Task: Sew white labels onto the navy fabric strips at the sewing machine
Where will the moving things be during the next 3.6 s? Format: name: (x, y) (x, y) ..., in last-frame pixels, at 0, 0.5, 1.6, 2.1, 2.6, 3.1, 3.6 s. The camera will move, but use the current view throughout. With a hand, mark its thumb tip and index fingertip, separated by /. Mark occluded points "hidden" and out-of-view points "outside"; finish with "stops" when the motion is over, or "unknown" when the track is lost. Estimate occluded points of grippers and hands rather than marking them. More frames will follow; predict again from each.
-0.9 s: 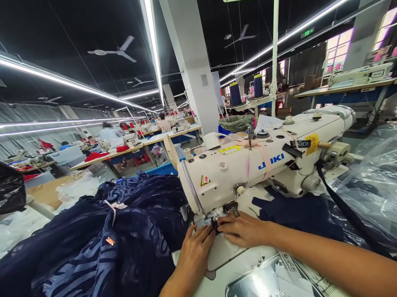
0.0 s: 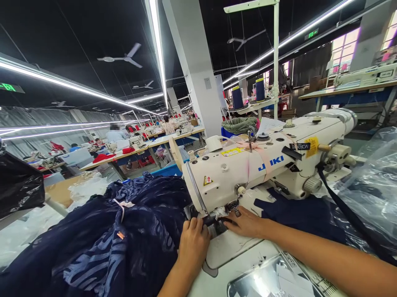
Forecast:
left hand: (207, 232)/(208, 231) (204, 231)/(211, 220) (204, 226)/(210, 223) (205, 225)/(210, 223) (205, 230)/(215, 223) (207, 227)/(213, 228) (205, 227)/(213, 224)
right hand: (225, 225)/(218, 218) (242, 236)/(230, 232) (235, 234)/(230, 236) (234, 230)/(228, 232) (236, 224)/(225, 224) (235, 214)/(236, 215) (235, 214)/(236, 219)

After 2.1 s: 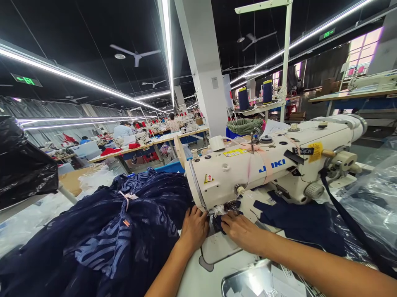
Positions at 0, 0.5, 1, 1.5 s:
right hand: (231, 229)/(225, 230) (234, 223)/(223, 222) (234, 213)/(235, 214) (233, 213)/(234, 218)

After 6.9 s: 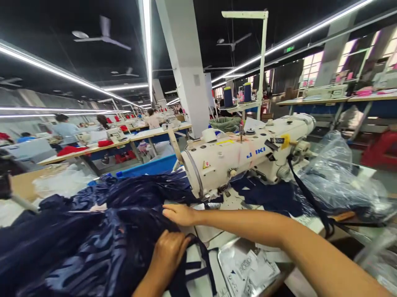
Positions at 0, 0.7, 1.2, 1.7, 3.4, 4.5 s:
bundle of navy patterned garments: (105, 243) (95, 248) stops
navy fabric strip: hidden (223, 260) (214, 224) (207, 220) hidden (211, 223)
white printed label: hidden hidden (260, 236) (228, 229) hidden hidden
left hand: (188, 237)/(186, 248) (208, 253)/(219, 255) (219, 216)/(212, 227) (211, 219)/(209, 224) unknown
right hand: (163, 214)/(162, 208) (259, 262)/(256, 262) (257, 225)/(258, 231) (228, 219)/(228, 220) (241, 179)/(238, 176) (219, 217)/(216, 213)

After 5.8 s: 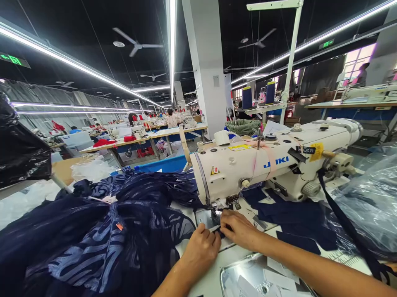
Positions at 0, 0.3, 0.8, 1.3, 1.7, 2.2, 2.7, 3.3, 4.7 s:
navy fabric strip: (218, 232) (220, 231) (217, 221) (215, 219) (214, 218) (214, 216) (214, 218) (213, 216) (212, 215)
left hand: (216, 238)/(218, 237) (215, 239)/(215, 246) (214, 239)/(222, 243) (215, 237)/(224, 238) (216, 235)/(224, 235) (216, 228)/(223, 229) (209, 233)/(219, 228) (211, 224)/(215, 222) (205, 233)/(216, 223)
right hand: (224, 228)/(223, 234) (228, 241)/(221, 243) (228, 225)/(220, 227) (231, 221)/(217, 223) (230, 219)/(217, 221) (228, 216)/(215, 219) (228, 217)/(217, 215) (226, 226)/(217, 225) (224, 227)/(217, 224)

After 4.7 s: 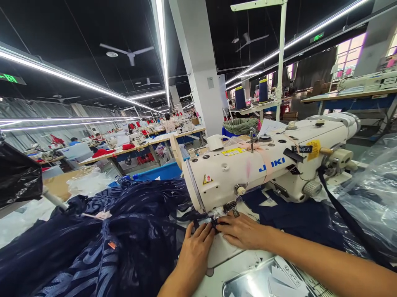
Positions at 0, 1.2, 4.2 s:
left hand: (205, 244)/(216, 232) (202, 229)/(208, 220) unknown
right hand: (225, 236)/(218, 233) (236, 232)/(233, 237) (264, 292)/(267, 290)

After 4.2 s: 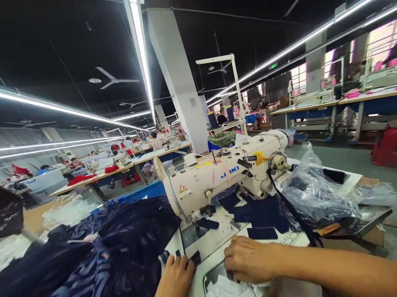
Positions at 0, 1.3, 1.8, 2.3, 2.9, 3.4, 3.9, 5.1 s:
navy fabric strip: hidden (191, 264) (188, 254) (185, 250) (180, 263) (183, 256) hidden (199, 250)
white printed label: hidden hidden (216, 264) (206, 257) (186, 256) (187, 251) hidden hidden
right hand: (234, 275)/(237, 273) (240, 288)/(236, 291) (217, 253)/(219, 255) (206, 249)/(209, 250) (190, 244)/(191, 247) (190, 244)/(191, 246) (221, 216)/(222, 213) (207, 243)/(206, 239)

